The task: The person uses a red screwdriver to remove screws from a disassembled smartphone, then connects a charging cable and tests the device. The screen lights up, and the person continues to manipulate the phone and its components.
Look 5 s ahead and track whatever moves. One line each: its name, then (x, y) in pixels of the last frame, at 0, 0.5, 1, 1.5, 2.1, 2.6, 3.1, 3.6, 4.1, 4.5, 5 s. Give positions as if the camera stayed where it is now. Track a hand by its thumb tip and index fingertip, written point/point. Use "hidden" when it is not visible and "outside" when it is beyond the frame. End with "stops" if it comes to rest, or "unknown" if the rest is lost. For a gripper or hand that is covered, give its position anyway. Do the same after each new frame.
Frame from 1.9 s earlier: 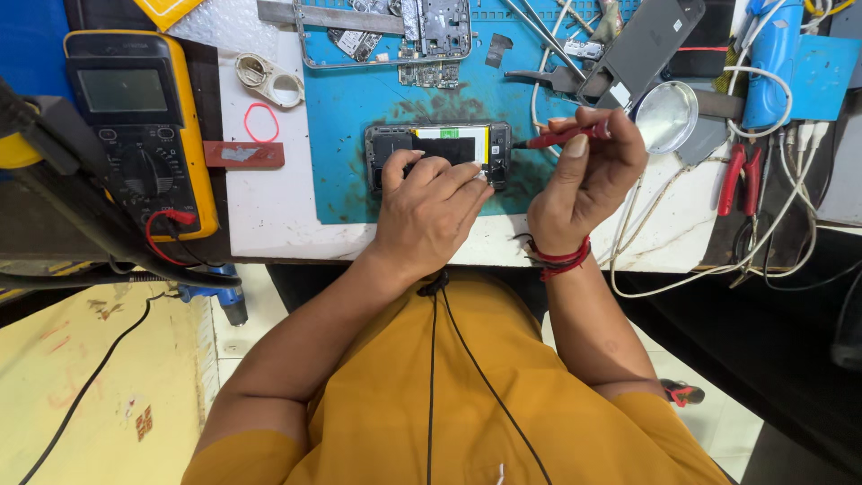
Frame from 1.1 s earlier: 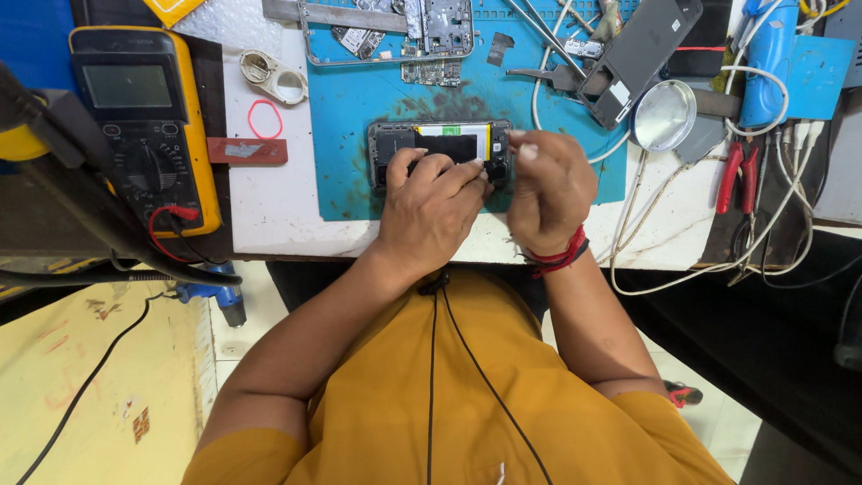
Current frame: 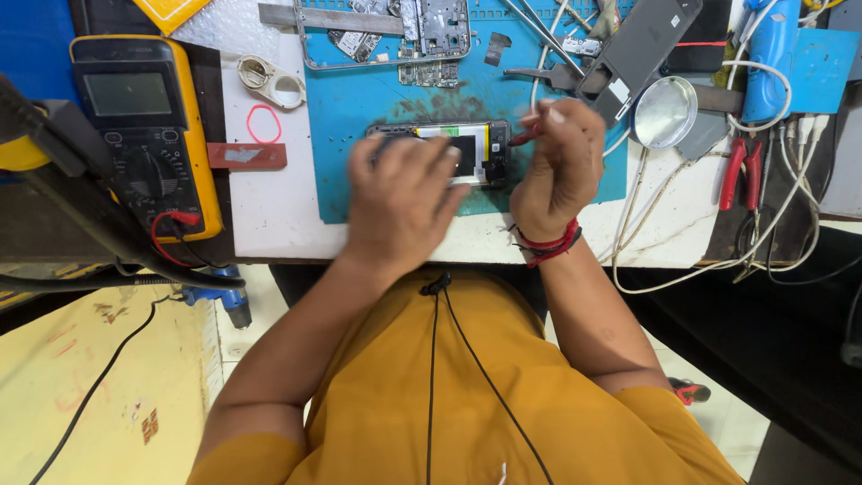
red precision screwdriver: (531, 132) (534, 127) (549, 143) (548, 115) (540, 122) (517, 111) (529, 104) (536, 99) (531, 121) (538, 108) (532, 118)
left hand: (461, 189)/(450, 153) (481, 185)/(476, 161) (483, 183)/(478, 167) (483, 184)/(478, 175) (483, 183)/(476, 177) (482, 182)/(477, 175) (484, 183)/(477, 175) (481, 184)/(475, 173) (475, 173)/(474, 153) (480, 179)/(472, 168) (480, 178)/(472, 166)
right hand: (549, 137)/(545, 114) (552, 135)/(560, 105) (569, 146)/(609, 111) (562, 123)/(600, 91) (528, 116)/(558, 104) (533, 102)/(524, 79) (548, 104)/(551, 73) (534, 105)/(553, 68) (548, 125)/(582, 86) (552, 111)/(591, 78) (510, 121)/(535, 113)

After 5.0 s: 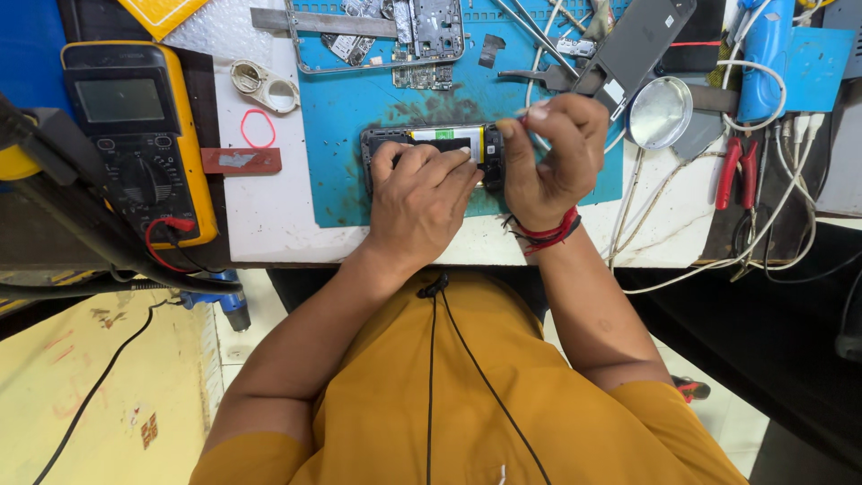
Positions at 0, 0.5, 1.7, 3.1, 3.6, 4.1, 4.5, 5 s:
red precision screwdriver: (531, 116) (512, 104) (535, 82) (525, 92) (544, 98) (548, 153) (542, 163) (537, 161)
left hand: (479, 177)/(470, 164) (439, 172)/(444, 166) (479, 179)/(473, 159) (477, 176)/(470, 158) (475, 176)/(467, 158) (470, 179)/(460, 173) (477, 179)/(473, 160) (475, 183)/(478, 156)
right hand: (509, 119)/(534, 110) (498, 116)/(519, 91) (508, 97)/(529, 76) (517, 100)/(536, 74) (556, 101)/(598, 69) (563, 159)/(602, 134) (558, 173)/(598, 154) (543, 170)/(579, 149)

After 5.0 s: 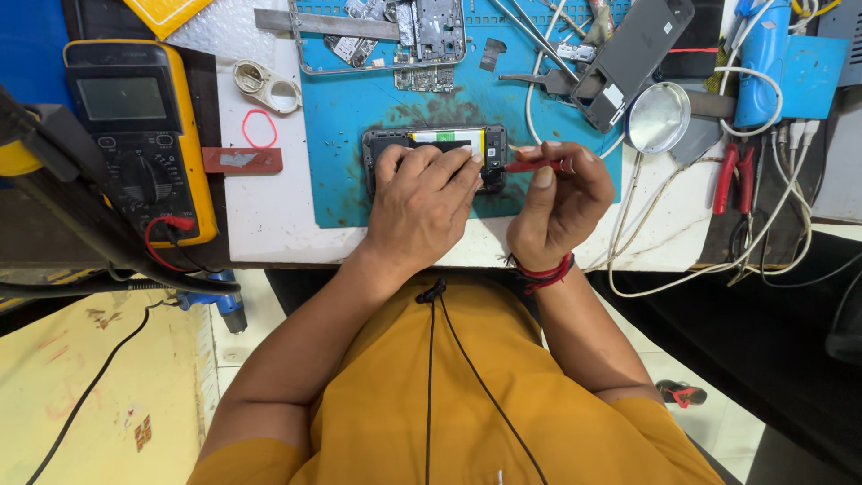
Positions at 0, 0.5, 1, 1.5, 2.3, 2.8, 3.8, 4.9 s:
red precision screwdriver: (536, 166) (545, 163) (551, 173) (530, 180) (564, 143) (545, 110) stops
black smartphone with exposed battery: (434, 160) (434, 161) (434, 159) (435, 161) (431, 160) (427, 161) (430, 183) (433, 151)
left hand: (474, 187)/(478, 160) (476, 189)/(480, 162) (476, 187)/(477, 163) (475, 186)/(479, 161) (342, 153)/(336, 129) (316, 155)/(305, 111) (317, 152)/(302, 124) (466, 155)/(432, 112)
right hand: (542, 174)/(578, 154) (558, 172)/(594, 152) (562, 185)/(603, 171) (540, 186)/(569, 170) (554, 151)/(593, 126) (458, 203)/(465, 141) (457, 228)/(473, 173) (482, 191)/(463, 187)

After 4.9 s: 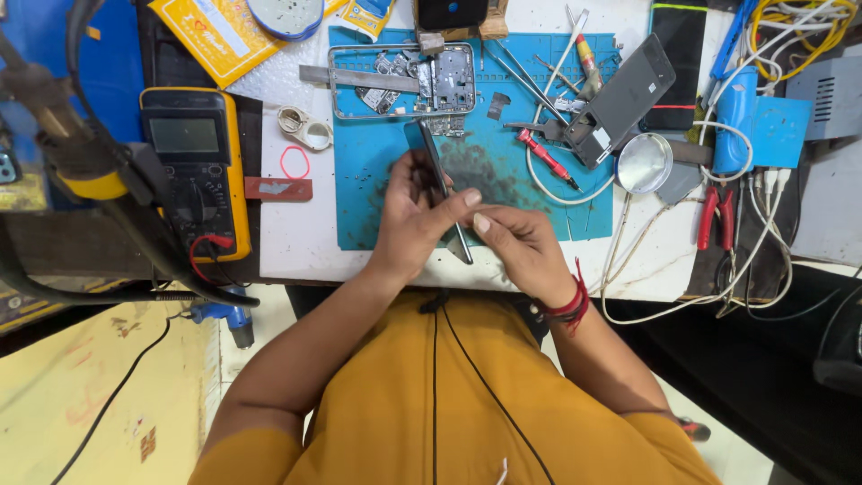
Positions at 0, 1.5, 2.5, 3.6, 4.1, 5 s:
black smartphone with exposed battery: (442, 190) (442, 176) (471, 272) (469, 284) (472, 279) (469, 270)
left hand: (471, 194)/(442, 157) (484, 193)/(437, 128) (499, 292)/(491, 225) (465, 258)/(484, 233) (476, 283)/(479, 234) (484, 291)/(475, 228)
right hand: (484, 226)/(467, 222) (478, 252)/(502, 241) (508, 233)/(520, 206) (513, 261)/(497, 243) (495, 355)/(475, 338) (501, 389)/(465, 358)

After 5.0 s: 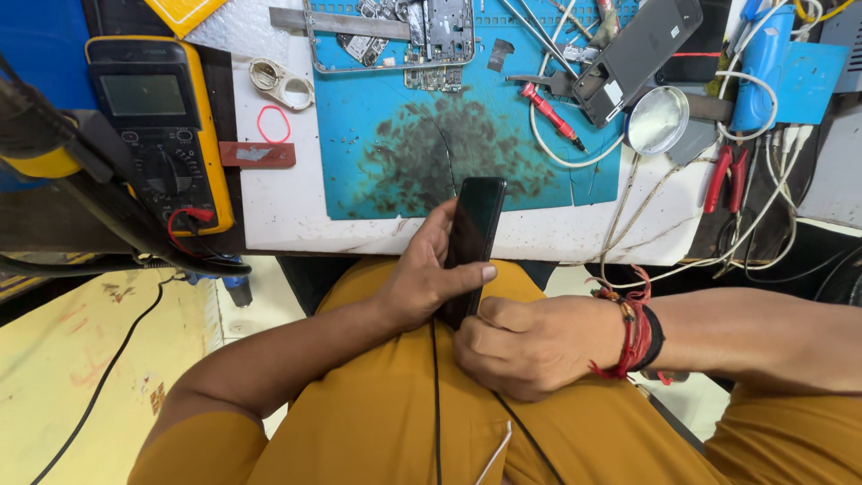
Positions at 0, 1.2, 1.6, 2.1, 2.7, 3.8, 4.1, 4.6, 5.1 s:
black smartphone with exposed battery: (471, 247) (450, 178) (450, 179) (448, 187) (445, 189) (441, 189) (451, 178) (516, 160) (507, 179)
left hand: (487, 270)/(478, 198) (487, 226)/(449, 152) (484, 227)/(443, 155) (481, 237)/(444, 152) (479, 244)/(449, 157) (477, 242)/(443, 160) (461, 196)/(434, 136) (490, 230)/(486, 180) (521, 191)/(560, 144)
right hand: (504, 376)/(466, 344) (504, 235)/(525, 189) (494, 234)/(539, 217) (485, 241)/(530, 243) (482, 252)/(524, 261) (486, 252)/(511, 260) (492, 262)/(509, 226) (564, 216)/(570, 180) (569, 209)/(572, 168)

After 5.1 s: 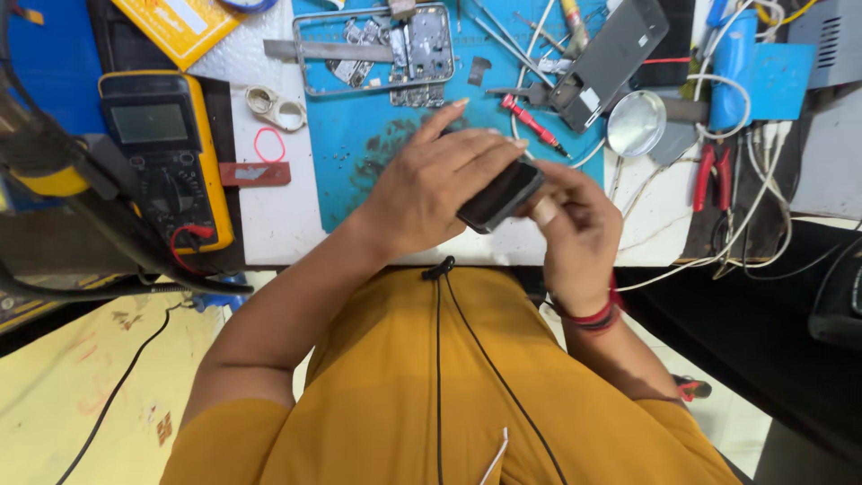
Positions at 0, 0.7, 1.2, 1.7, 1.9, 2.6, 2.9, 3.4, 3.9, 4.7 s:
black smartphone with exposed battery: (478, 175) (464, 178) (459, 176) (450, 166) (450, 165) (446, 158) (438, 150) (428, 153) (425, 160) (424, 148)
left hand: (492, 186)/(522, 138) (479, 200)/(517, 154) (459, 195)/(502, 155) (460, 181)/(497, 144) (463, 177)/(496, 146) (466, 169)/(493, 136) (466, 155)/(475, 139) (441, 167)/(446, 153) (420, 170)/(433, 141) (421, 163)/(415, 134)
right hand: (538, 200)/(538, 163) (502, 201)/(546, 188) (505, 200)/(536, 190) (498, 191)/(519, 189) (502, 193)/(518, 191) (498, 192)/(513, 193) (496, 186)/(509, 189) (495, 167)/(500, 167) (460, 168)/(465, 162) (453, 162)/(454, 140)

